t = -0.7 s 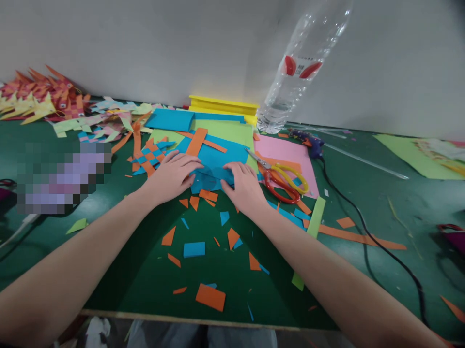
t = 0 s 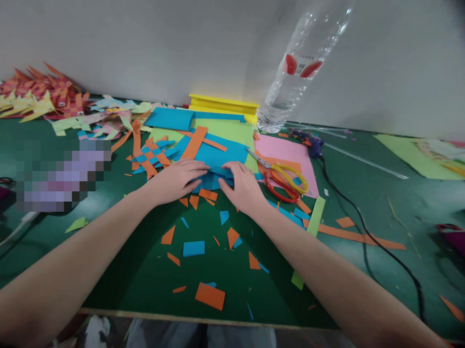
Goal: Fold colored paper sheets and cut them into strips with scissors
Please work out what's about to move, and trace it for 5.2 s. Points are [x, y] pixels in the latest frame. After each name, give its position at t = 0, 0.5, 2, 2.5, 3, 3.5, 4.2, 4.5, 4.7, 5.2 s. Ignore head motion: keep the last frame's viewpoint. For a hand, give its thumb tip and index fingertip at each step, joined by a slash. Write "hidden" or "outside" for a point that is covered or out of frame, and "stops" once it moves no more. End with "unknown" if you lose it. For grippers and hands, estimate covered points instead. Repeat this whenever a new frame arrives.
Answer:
large blue paper sheet: [214, 153] [213, 148] [222, 154] [220, 154] [223, 154] [228, 146] [238, 119] [226, 121] [225, 125] [276, 104]
left hand: [201, 181]/[209, 174] [198, 171]/[205, 160] [204, 183]/[215, 177] [203, 183]/[214, 176] [204, 182]/[214, 177] [203, 179]/[211, 167] [200, 176]/[208, 165] [196, 166]/[198, 156] [197, 168]/[200, 158] [198, 173]/[203, 163]
right hand: [221, 178]/[221, 172] [231, 168]/[231, 162] [247, 154]/[238, 153] [241, 155]/[241, 174] [236, 170]/[237, 171] [241, 161]/[236, 153] [248, 162]/[248, 133] [244, 164]/[239, 136] [248, 161]/[249, 133] [265, 153]/[248, 168]

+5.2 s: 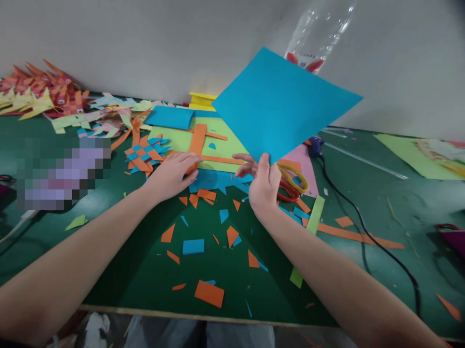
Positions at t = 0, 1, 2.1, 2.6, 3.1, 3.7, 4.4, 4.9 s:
large blue paper sheet: [276, 102] [244, 123] [195, 134] [197, 151] [202, 166] [202, 155] [219, 133] [217, 134]
left hand: [198, 171]/[203, 162] [147, 138]/[151, 134] [183, 152]/[171, 167] [183, 149]/[176, 162] unknown
right hand: [265, 152]/[248, 167] [252, 155]/[249, 161] [229, 160]/[230, 171] [223, 180]/[213, 159] [220, 188]/[204, 170] [217, 176]/[220, 165] [219, 171]/[232, 167] [218, 173]/[232, 167]

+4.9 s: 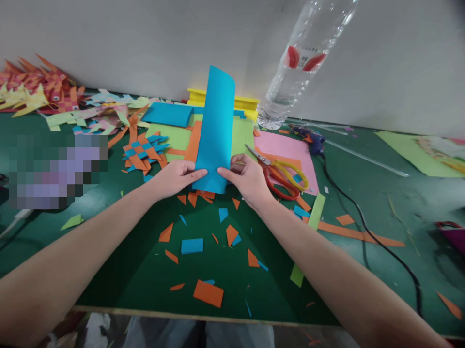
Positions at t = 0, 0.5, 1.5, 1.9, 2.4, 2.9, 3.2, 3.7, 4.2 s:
large blue paper sheet: [216, 130] [215, 129] [206, 129] [204, 123] [201, 120] [202, 122] [201, 122] [197, 119] [197, 117]
left hand: [208, 172]/[191, 184] [208, 174]/[189, 183] [206, 166]/[198, 182] stops
right hand: [217, 171]/[231, 164] [217, 170]/[231, 163] [214, 171]/[214, 174] [212, 173]/[215, 175] [212, 173]/[213, 173] [213, 175]/[216, 175] [211, 175]/[215, 175] [212, 174]/[219, 178] [213, 171]/[220, 175]

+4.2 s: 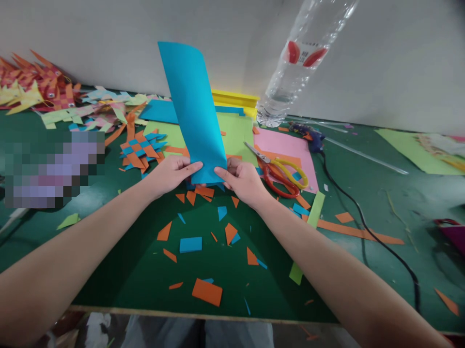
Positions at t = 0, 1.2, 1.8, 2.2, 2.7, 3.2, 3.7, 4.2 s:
large blue paper sheet: [195, 114] [193, 117] [199, 125] [202, 126] [214, 137] [219, 137] [218, 143] [220, 168]
left hand: [205, 165]/[199, 181] [205, 167]/[193, 184] [202, 159]/[187, 177] [200, 157]/[191, 172] [203, 163]/[190, 177] [205, 165]/[195, 177] [209, 171]/[192, 183] [210, 190]/[190, 205]
right hand: [212, 169]/[219, 173] [219, 162]/[221, 174] [218, 167]/[220, 167] [217, 169]/[219, 164] [215, 168]/[216, 168] [212, 172]/[214, 167] [205, 176]/[210, 173] [218, 192]/[224, 193]

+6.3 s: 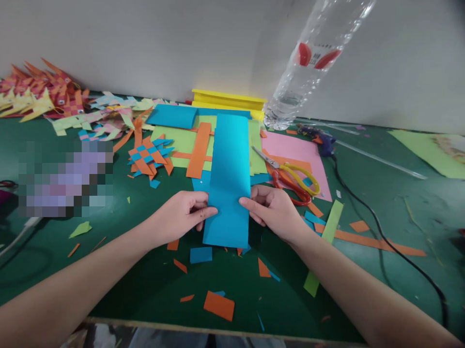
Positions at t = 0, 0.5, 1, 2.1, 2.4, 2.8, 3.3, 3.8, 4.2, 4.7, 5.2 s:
large blue paper sheet: [230, 180] [224, 195] [228, 206] [227, 216] [227, 224] [228, 228] [233, 233] [232, 235] [233, 247] [237, 251] [236, 254]
left hand: [219, 210]/[199, 219] [217, 197]/[197, 215] [221, 206]/[197, 223] [217, 202]/[196, 219] [221, 209]/[197, 222] [221, 210]/[197, 224] [220, 204]/[200, 222] [219, 203]/[199, 219] [221, 207]/[199, 223] [219, 202]/[202, 220] [220, 203]/[201, 221]
right hand: [237, 200]/[253, 208] [233, 210]/[254, 216] [232, 210]/[235, 212] [232, 210]/[242, 218] [233, 211]/[230, 209] [233, 213]/[227, 207] [232, 216]/[238, 216] [232, 210]/[238, 216] stops

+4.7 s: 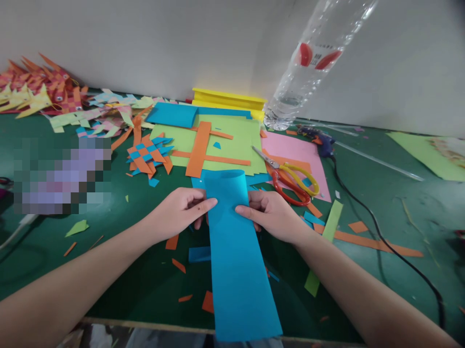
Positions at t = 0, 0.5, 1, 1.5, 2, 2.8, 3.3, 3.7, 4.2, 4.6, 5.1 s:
large blue paper sheet: [237, 250] [236, 254] [240, 261] [243, 263] [241, 266] [244, 267] [237, 270] [234, 270] stops
right hand: [233, 211]/[238, 216] [233, 209]/[240, 214] [234, 207]/[232, 210] [233, 210]/[235, 214] [235, 205]/[235, 212] [234, 206]/[237, 213] [235, 203]/[238, 212] [237, 198]/[241, 212] [238, 199]/[240, 215] [239, 195]/[253, 219] [241, 192]/[254, 217]

